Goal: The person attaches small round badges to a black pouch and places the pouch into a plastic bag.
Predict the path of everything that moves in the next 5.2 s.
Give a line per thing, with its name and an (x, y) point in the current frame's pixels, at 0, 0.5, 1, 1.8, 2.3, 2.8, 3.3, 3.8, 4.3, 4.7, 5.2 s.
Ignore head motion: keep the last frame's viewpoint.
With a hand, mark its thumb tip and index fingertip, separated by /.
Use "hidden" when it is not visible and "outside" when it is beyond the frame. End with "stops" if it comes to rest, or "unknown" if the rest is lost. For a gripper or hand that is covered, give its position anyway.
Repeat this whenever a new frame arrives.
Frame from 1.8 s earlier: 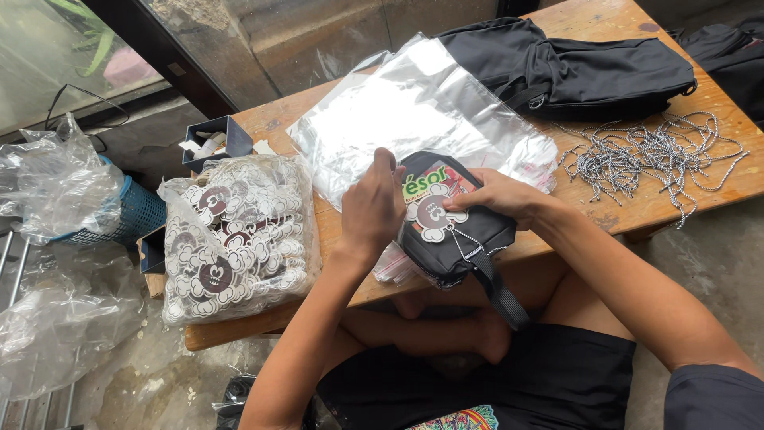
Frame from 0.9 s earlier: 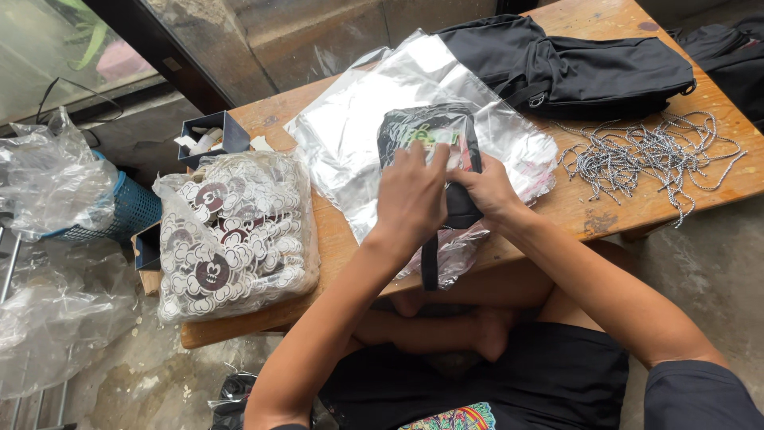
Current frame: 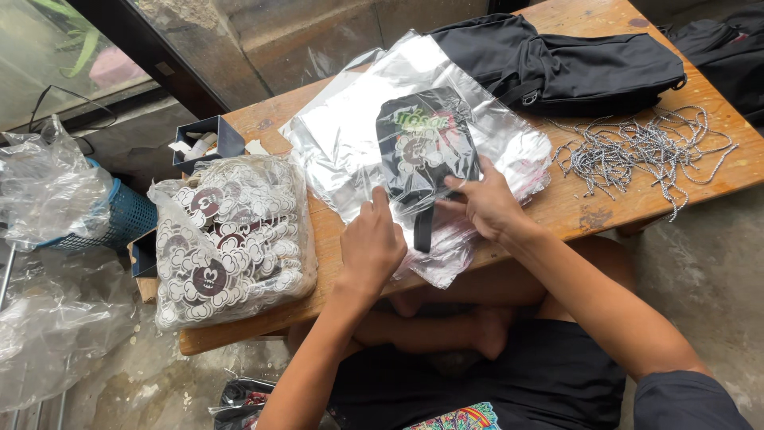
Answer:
black pouch with green trésor label and skull tag: (426, 148) (415, 114) (407, 106) (403, 124) (403, 124) (403, 124) (411, 142) (421, 151) (416, 151) (424, 120) (435, 150)
clear plastic bag: (420, 150) (420, 143) (416, 144) (414, 153) (415, 152) (414, 155) (415, 148) (417, 134) (413, 136) (419, 120) (438, 152)
left hand: (391, 226)/(385, 203) (381, 225)/(378, 199) (366, 228)/(363, 200) (353, 255)/(344, 249) (325, 279)/(343, 256) (341, 269)/(374, 238) (350, 242)/(378, 237) (343, 197)/(345, 208) (343, 209)/(336, 219) (366, 206)/(368, 201) (405, 168)/(413, 178)
right hand: (445, 175)/(468, 153) (473, 135)/(453, 139) (509, 127)/(448, 132) (496, 189)/(519, 193) (502, 194)/(489, 155) (481, 209)/(449, 193) (496, 167)/(475, 182) (467, 143)/(481, 164) (458, 141)/(471, 147) (477, 101)/(475, 113) (490, 135)/(495, 157)

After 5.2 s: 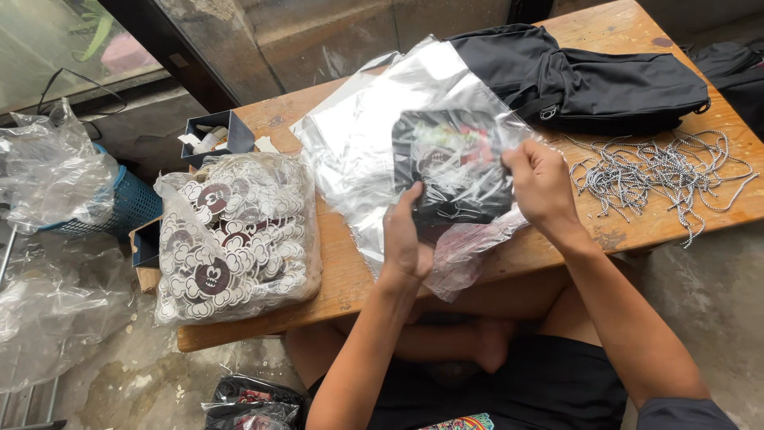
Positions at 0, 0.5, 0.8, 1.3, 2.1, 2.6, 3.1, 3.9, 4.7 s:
black pouch with green trésor label and skull tag: (454, 167) (443, 175) (440, 178) (432, 195) outside outside outside stops
clear plastic bag: (454, 167) (443, 178) (441, 181) (436, 195) outside outside outside stops
left hand: (419, 181)/(425, 191) (410, 197)/(441, 207) (400, 198)/(430, 198) (424, 229)/(430, 212) outside outside (235, 420)/(252, 409) (444, 219)/(446, 207) (613, 77)/(622, 54)
right hand: (508, 152)/(511, 175) (415, 222)/(417, 180) (440, 157)/(462, 110) (463, 227)/(455, 229) outside outside (278, 410)/(274, 405) (518, 168)/(513, 158) (695, 60)/(688, 53)

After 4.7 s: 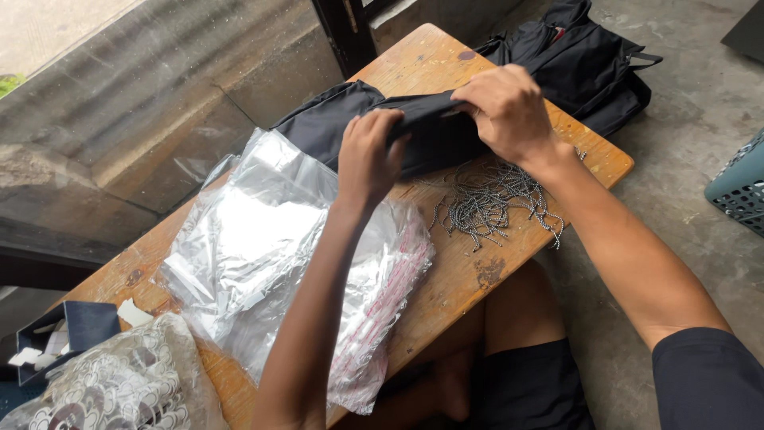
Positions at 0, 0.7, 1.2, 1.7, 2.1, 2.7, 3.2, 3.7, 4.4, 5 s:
black pouch with anime eyes print: (432, 129) (318, 280) (326, 304) (318, 312) (317, 322) stops
black-and-white string: hidden hidden hidden hidden (452, 186) (428, 219) (306, 348) hidden hidden (301, 254)
round skull-and-crossbones tag: hidden hidden hidden hidden hidden hidden hidden outside outside (280, 268)
left hand: (405, 138)/(401, 117) (195, 291)/(195, 309) (236, 334)/(234, 337) (257, 324)/(222, 326) (419, 249)/(406, 239) (428, 223)/(437, 235) (274, 390)/(266, 368) outside outside (272, 266)/(280, 252)
right hand: (464, 101)/(454, 98) (295, 207)/(330, 195) (311, 239)/(301, 237) (397, 188)/(394, 188) (450, 186)/(454, 175) (430, 200)/(426, 195) (261, 258)/(260, 269) outside (5, 426)/(47, 400) (300, 240)/(297, 241)

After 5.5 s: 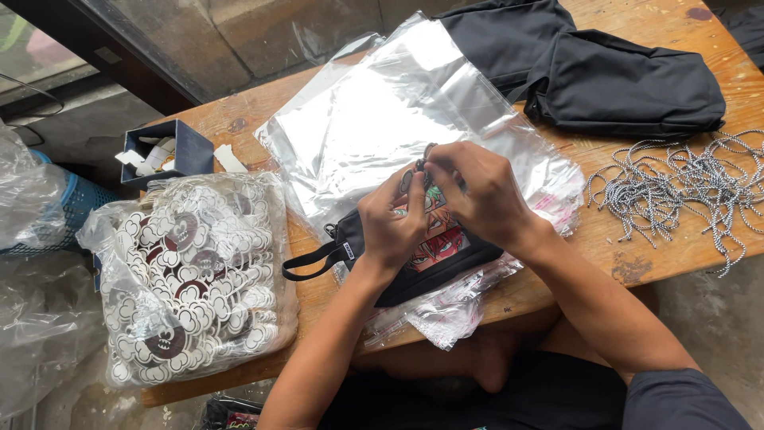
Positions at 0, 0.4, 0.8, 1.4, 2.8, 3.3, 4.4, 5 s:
black-and-white string: (425, 164) (420, 170) (420, 172) (419, 175) (427, 197) (417, 187) (359, 188) (341, 262)
round skull-and-crossbones tag: (423, 174) (416, 181) (417, 180) (415, 179) (430, 220) (429, 211) (399, 222) (399, 238)
left hand: (420, 178)/(425, 165) (414, 180)/(420, 169) (417, 181)/(421, 169) (420, 184)/(418, 166) (420, 197)/(427, 193) (406, 189)/(413, 186) (346, 200)/(355, 182) (324, 276)/(317, 277)
right hand: (428, 163)/(429, 164) (427, 170)/(434, 172) (430, 171)/(437, 170) (422, 176)/(428, 177) (430, 193)/(437, 196) (438, 187)/(453, 191) (371, 186)/(381, 197) (361, 262)/(372, 264)

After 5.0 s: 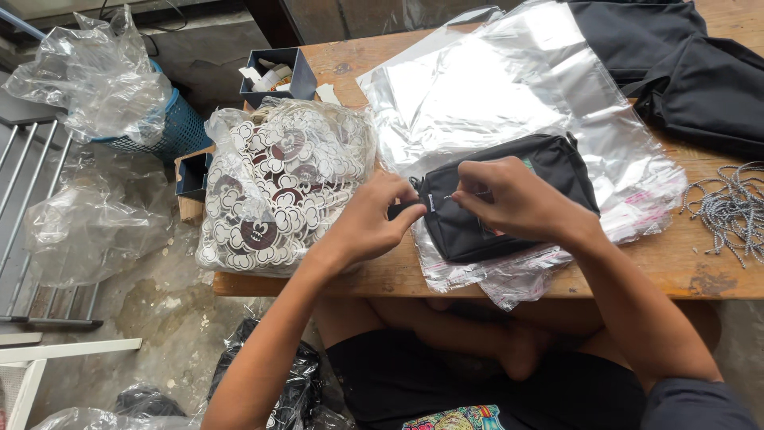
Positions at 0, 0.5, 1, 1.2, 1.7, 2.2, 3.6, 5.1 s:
black-and-white string: (444, 198) (461, 220) (450, 210) (450, 208) (441, 170) (445, 169) (463, 137) (465, 153)
round skull-and-crossbones tag: (509, 186) (502, 200) (484, 220) (486, 218) (463, 206) (471, 197) (482, 185) (481, 190)
left hand: (423, 209)/(414, 209) (424, 187)/(442, 185) (439, 205)/(445, 199) (439, 206)/(443, 198) (433, 164)/(432, 168) (442, 161)/(441, 156) (459, 135)/(463, 135) (463, 150)/(473, 137)
right hand: (463, 203)/(474, 205) (446, 205)/(455, 219) (445, 209)/(457, 224) (445, 207)/(455, 221) (442, 165)/(457, 170) (457, 150)/(456, 130) (465, 138)/(462, 126) (477, 143)/(477, 145)

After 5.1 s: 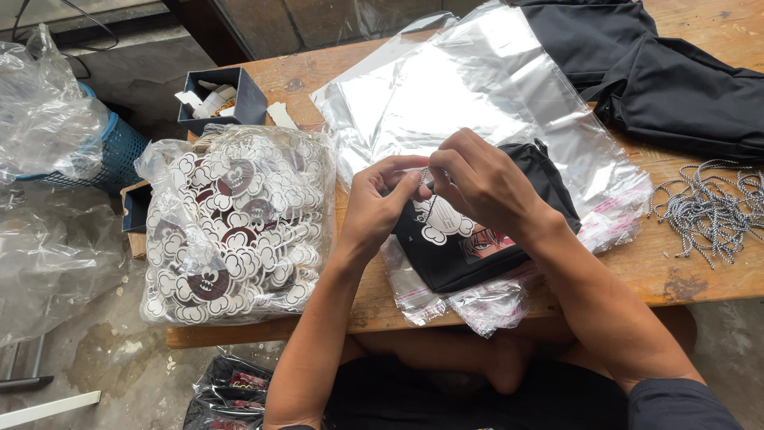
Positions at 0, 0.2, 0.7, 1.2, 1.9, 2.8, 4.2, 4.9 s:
left hand: (421, 175)/(430, 159) (426, 172)/(433, 170) (414, 175)/(412, 181) (416, 172)/(425, 172) (424, 171)/(427, 169) (412, 179)/(410, 185) (416, 170)/(422, 170) (425, 178)/(430, 182)
right hand: (435, 165)/(434, 169) (431, 171)/(431, 174) (425, 177)/(431, 179) (433, 170)/(427, 170) (427, 172)/(424, 169) (430, 179)/(431, 189) (426, 172)/(419, 164) (434, 174)/(439, 179)

